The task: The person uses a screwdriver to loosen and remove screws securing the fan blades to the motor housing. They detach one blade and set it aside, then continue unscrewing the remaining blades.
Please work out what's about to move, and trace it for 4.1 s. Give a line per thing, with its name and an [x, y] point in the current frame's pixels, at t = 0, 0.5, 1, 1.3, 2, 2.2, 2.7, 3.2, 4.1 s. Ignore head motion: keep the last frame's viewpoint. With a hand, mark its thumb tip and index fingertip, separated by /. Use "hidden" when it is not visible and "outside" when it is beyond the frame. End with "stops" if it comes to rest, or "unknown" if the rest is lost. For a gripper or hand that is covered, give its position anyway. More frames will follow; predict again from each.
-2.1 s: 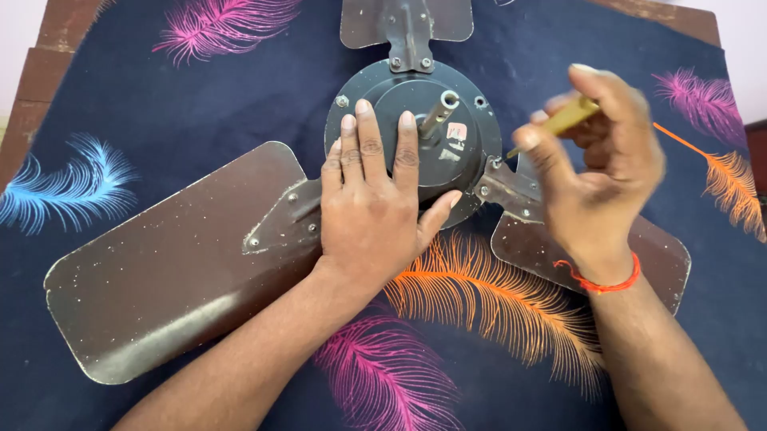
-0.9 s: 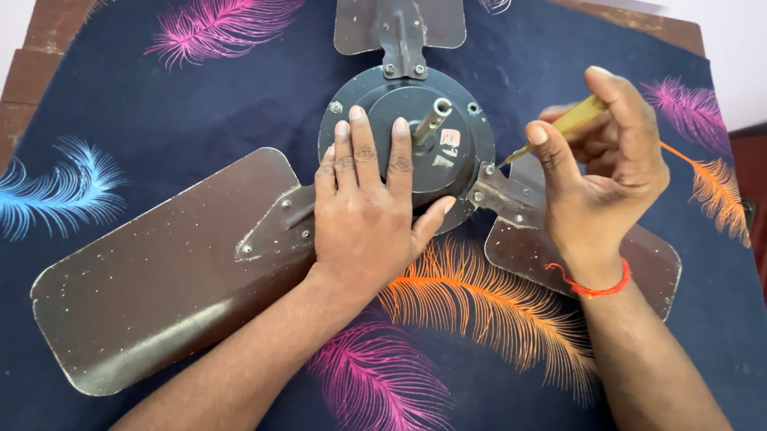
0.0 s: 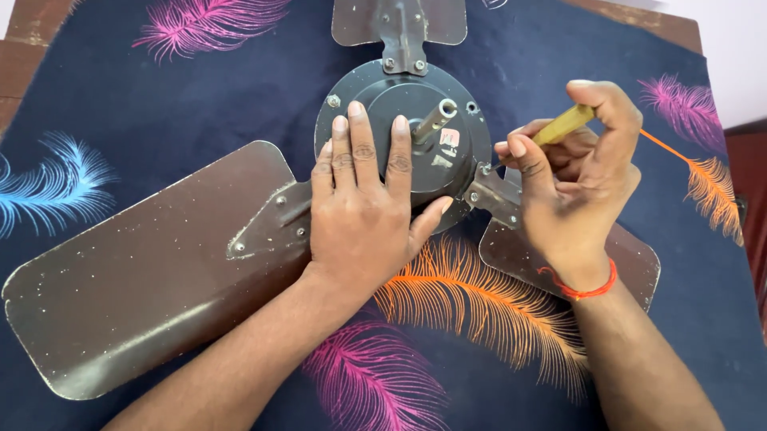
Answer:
yellow-handled screwdriver: [551, 132] [546, 133] [557, 127] [556, 126] [557, 126] [543, 118] [517, 116] [558, 128] [553, 131]
right hand: [515, 132]/[578, 98] [512, 139]/[569, 103] [622, 93]/[598, 98] [623, 103]/[572, 123] [610, 84]/[581, 117] [592, 87]/[577, 96] [480, 121]/[542, 72] [522, 135]/[610, 87] [518, 145]/[606, 101]

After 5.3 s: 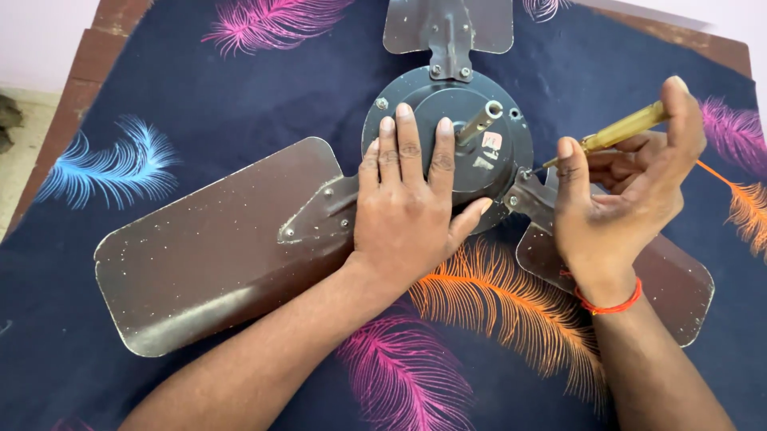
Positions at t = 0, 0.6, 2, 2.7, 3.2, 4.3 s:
right hand: [575, 159]/[671, 112] [571, 152]/[672, 110] [566, 149]/[654, 116] [584, 146]/[659, 101] [587, 142]/[663, 104] [580, 139]/[643, 113]

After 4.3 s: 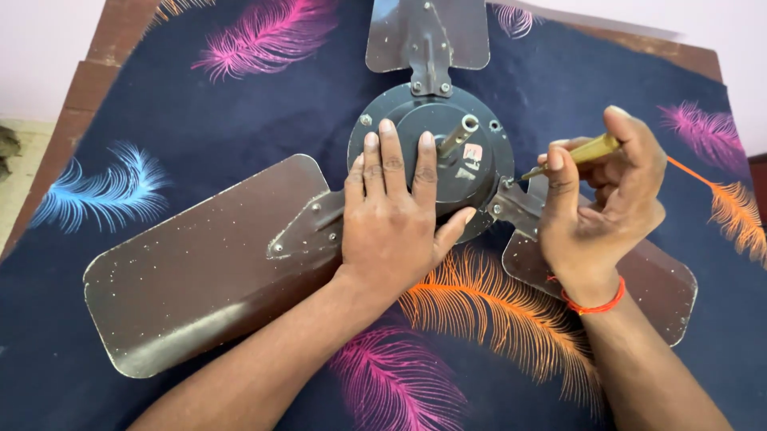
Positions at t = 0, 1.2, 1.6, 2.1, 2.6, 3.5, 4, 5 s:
right hand: [556, 149]/[612, 123] [543, 150]/[603, 120] [548, 153]/[602, 111] [559, 146]/[612, 104] [556, 144]/[614, 104] [549, 158]/[596, 115] [563, 143]/[611, 114] [560, 140]/[618, 111]

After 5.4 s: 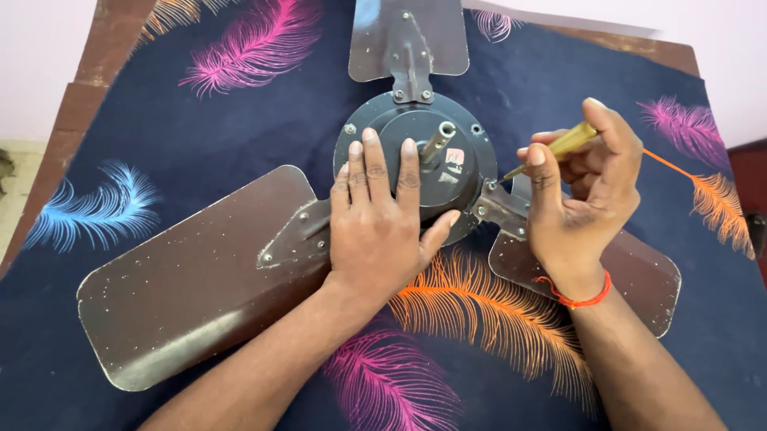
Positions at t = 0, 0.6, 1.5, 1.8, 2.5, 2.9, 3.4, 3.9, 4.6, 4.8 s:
yellow-handled screwdriver: [556, 147] [557, 149] [558, 148] [552, 151] [557, 159] [547, 166] [544, 167] [546, 164] [557, 159] [557, 156]
right hand: [535, 145]/[589, 114] [534, 142]/[592, 114] [534, 142]/[591, 111] [527, 147]/[575, 118] [535, 152]/[590, 124] [527, 156]/[579, 133] [524, 158]/[574, 135] [525, 154]/[577, 131] [538, 159]/[593, 126] [537, 157]/[593, 125]

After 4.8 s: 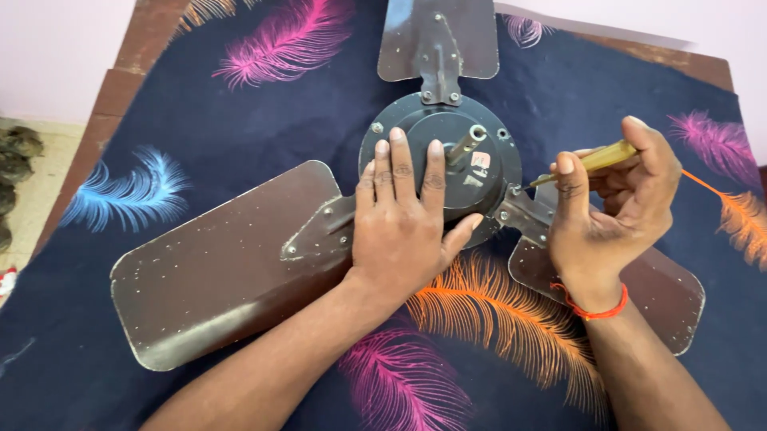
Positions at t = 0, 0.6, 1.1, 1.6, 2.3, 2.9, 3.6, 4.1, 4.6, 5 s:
right hand: [567, 162]/[628, 133] [563, 152]/[626, 130] [561, 152]/[626, 130] [565, 149]/[617, 134] [557, 159]/[605, 131] [565, 146]/[616, 116] [562, 158]/[618, 127] [569, 152]/[622, 126] [562, 152]/[609, 126] [571, 155]/[620, 112]

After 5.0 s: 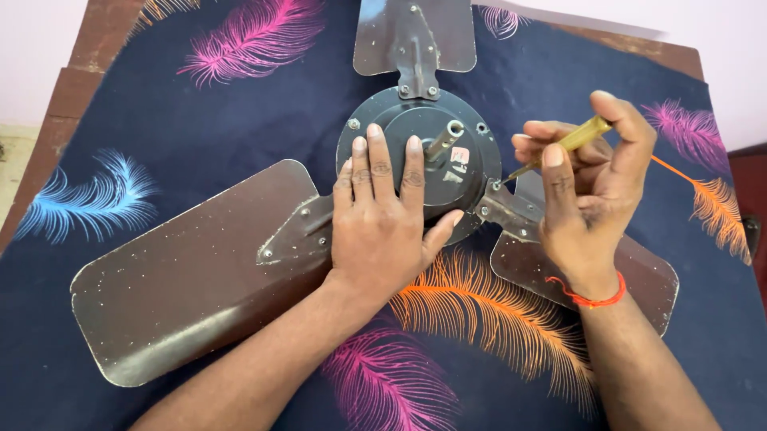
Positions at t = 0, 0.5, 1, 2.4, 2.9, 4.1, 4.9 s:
yellow-handled screwdriver: [563, 145] [557, 148] [561, 147] [558, 151] [556, 148] [557, 159] [563, 160]
right hand: [550, 150]/[598, 105] [543, 152]/[586, 108] [544, 145]/[599, 103] [535, 144]/[583, 120] [541, 148]/[585, 116] [595, 116]/[572, 161] [647, 100]/[603, 153]

